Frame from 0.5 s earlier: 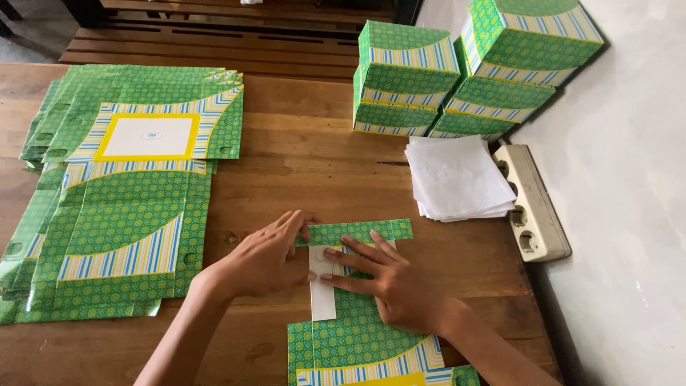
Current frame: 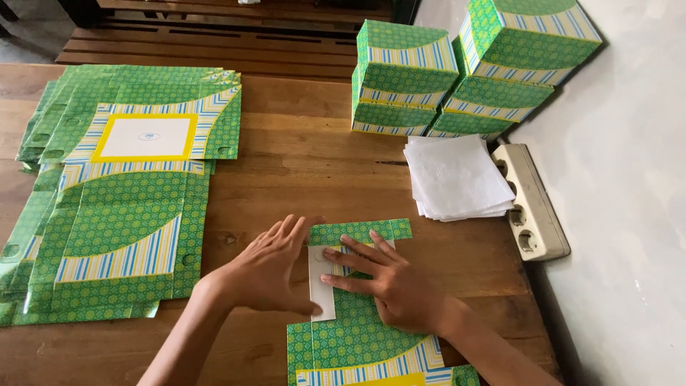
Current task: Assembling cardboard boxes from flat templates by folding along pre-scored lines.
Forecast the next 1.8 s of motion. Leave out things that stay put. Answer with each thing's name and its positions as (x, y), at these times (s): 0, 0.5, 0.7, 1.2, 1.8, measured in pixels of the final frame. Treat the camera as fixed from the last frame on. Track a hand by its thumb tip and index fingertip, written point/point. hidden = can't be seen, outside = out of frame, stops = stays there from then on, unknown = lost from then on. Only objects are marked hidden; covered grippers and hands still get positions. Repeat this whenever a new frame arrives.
left hand: (320, 318)/(323, 225) (309, 268)/(314, 222) (311, 252)/(310, 224) (307, 270)/(317, 227) (316, 315)/(317, 223)

